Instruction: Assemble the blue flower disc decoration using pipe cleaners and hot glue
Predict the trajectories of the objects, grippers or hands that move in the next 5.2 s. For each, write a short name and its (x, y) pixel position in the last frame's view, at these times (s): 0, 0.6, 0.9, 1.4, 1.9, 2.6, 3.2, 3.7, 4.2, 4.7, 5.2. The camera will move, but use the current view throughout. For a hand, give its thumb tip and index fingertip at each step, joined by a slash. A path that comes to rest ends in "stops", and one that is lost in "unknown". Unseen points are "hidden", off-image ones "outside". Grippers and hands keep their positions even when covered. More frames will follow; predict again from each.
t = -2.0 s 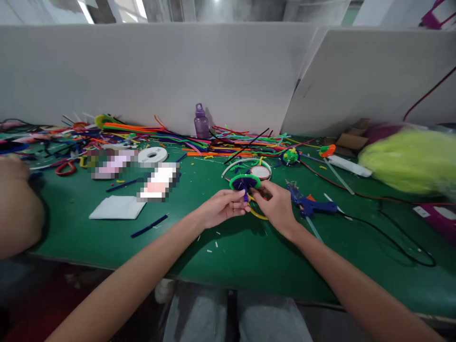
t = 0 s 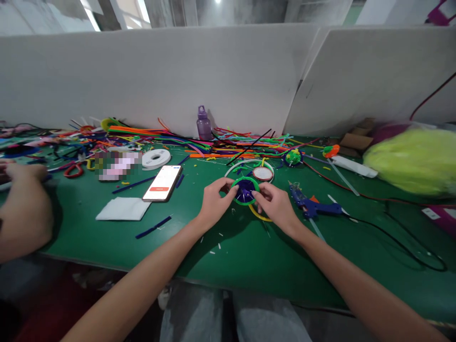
left hand: (237, 186)/(238, 187) (240, 187)/(240, 189) (236, 186)/(237, 187) (240, 189)/(241, 187) (240, 189)/(240, 191) (240, 189)/(234, 199) (240, 189)/(235, 198) (236, 187)/(232, 197) (236, 187)/(233, 194) (234, 186)/(236, 192) (237, 191)/(234, 200)
right hand: (253, 192)/(257, 197) (254, 193)/(262, 199) (249, 196)/(256, 199) (254, 192)/(253, 193) (253, 193)/(254, 196) (255, 188)/(260, 195) (255, 189)/(262, 198) (251, 193)/(262, 201) (249, 191)/(261, 205) (253, 190)/(260, 201) (253, 191)/(251, 187)

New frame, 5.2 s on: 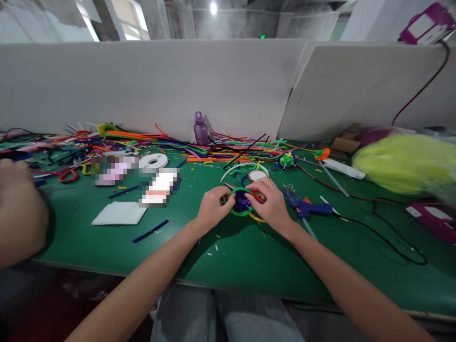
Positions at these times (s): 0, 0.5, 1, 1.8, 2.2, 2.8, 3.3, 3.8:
blue flower disc with green rim: (241, 201) (243, 208) (243, 205) (241, 200) (238, 190) (242, 189) stops
left hand: (234, 194)/(230, 203) (237, 198)/(232, 206) (237, 197)/(232, 206) (236, 192)/(235, 197) (230, 186)/(229, 188) (227, 185)/(233, 186) (233, 187)/(232, 192) (238, 193)/(238, 197)
right hand: (249, 194)/(246, 190) (248, 195)/(248, 199) (260, 182)/(261, 185) (275, 175)/(277, 182) (256, 185)/(252, 191) (252, 193)/(250, 194) (254, 189)/(253, 189) (246, 193)/(243, 192)

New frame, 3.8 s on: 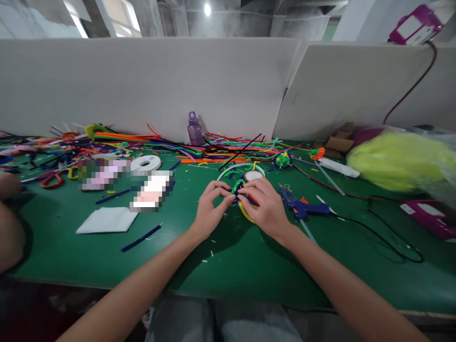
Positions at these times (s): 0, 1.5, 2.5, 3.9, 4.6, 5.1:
left hand: (234, 196)/(233, 200) (230, 191)/(228, 191) (232, 194)/(229, 193) (227, 191)/(230, 191) (225, 192)/(228, 192) (226, 194)/(228, 197)
right hand: (242, 196)/(238, 195) (244, 196)/(240, 195) (249, 193)/(245, 193) (249, 186)/(248, 190) (248, 188)/(246, 191) (246, 190)/(246, 192)

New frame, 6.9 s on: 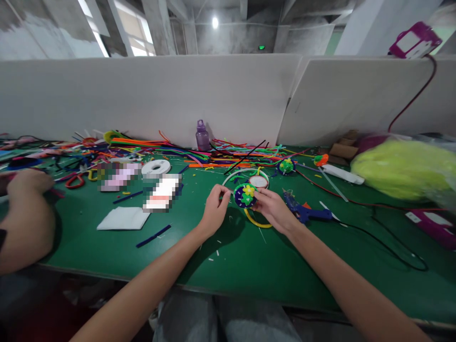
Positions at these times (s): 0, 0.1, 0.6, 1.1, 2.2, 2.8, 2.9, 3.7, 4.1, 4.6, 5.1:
left hand: (230, 192)/(230, 197) (226, 189)/(226, 195) (233, 195)/(235, 192) (231, 194)/(235, 196) (230, 189)/(236, 194) (235, 192)/(235, 201) (237, 193)/(235, 202) (242, 200)/(239, 202) (246, 204)/(240, 206) stops
right hand: (253, 192)/(251, 194) (255, 191)/(254, 193) (254, 192)/(252, 193) (254, 192)/(252, 194) (256, 191)/(254, 193) (255, 192)/(252, 192) (254, 193)/(252, 193) (250, 198)/(245, 195) (250, 200)/(248, 203) (256, 196)/(251, 193) (251, 200)/(248, 201)

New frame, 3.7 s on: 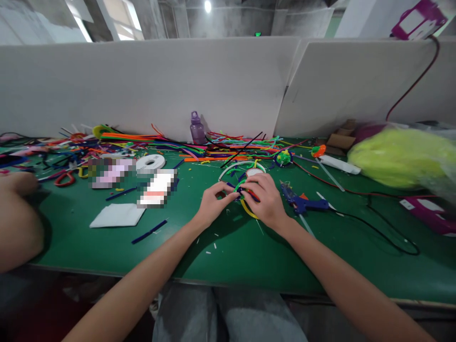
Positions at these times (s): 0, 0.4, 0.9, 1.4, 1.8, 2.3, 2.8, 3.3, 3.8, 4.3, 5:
blue flower disc with green rim: (240, 189) (242, 190) (243, 190) (242, 192) (243, 193) (240, 193) (240, 195) (239, 196) (239, 198) stops
right hand: (246, 191)/(241, 188) (246, 193)/(244, 196) (252, 189)/(247, 186) (247, 193)/(244, 194) (248, 192)/(244, 195) (247, 193)/(242, 193) (243, 196)/(246, 201) (247, 192)/(245, 197) (252, 189)/(248, 191) (244, 189)/(243, 196) (244, 190)/(243, 197)

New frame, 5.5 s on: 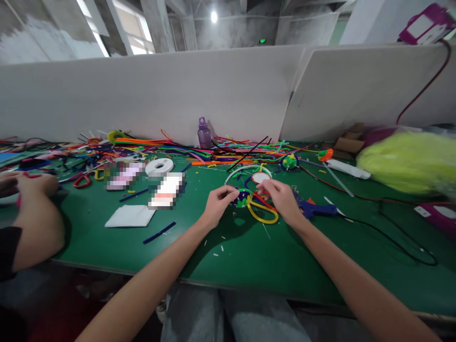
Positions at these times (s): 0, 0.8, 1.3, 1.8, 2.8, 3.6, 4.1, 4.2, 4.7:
blue hot glue gun: (309, 209) (309, 209) (309, 209) (309, 209) (309, 209) (309, 209) (309, 209) (304, 203) (297, 193)
left hand: (239, 193)/(239, 197) (237, 189)/(237, 190) (238, 190)/(237, 195) (238, 189)/(237, 194) (233, 188)/(235, 191) (228, 190)/(231, 192) stops
right hand: (265, 183)/(258, 188) (252, 192)/(251, 197) (254, 191)/(252, 196) (254, 192)/(253, 198) (251, 191)/(252, 198) (271, 178)/(266, 175) (315, 211)/(305, 197) (312, 211)/(304, 200) (298, 206)/(287, 208)

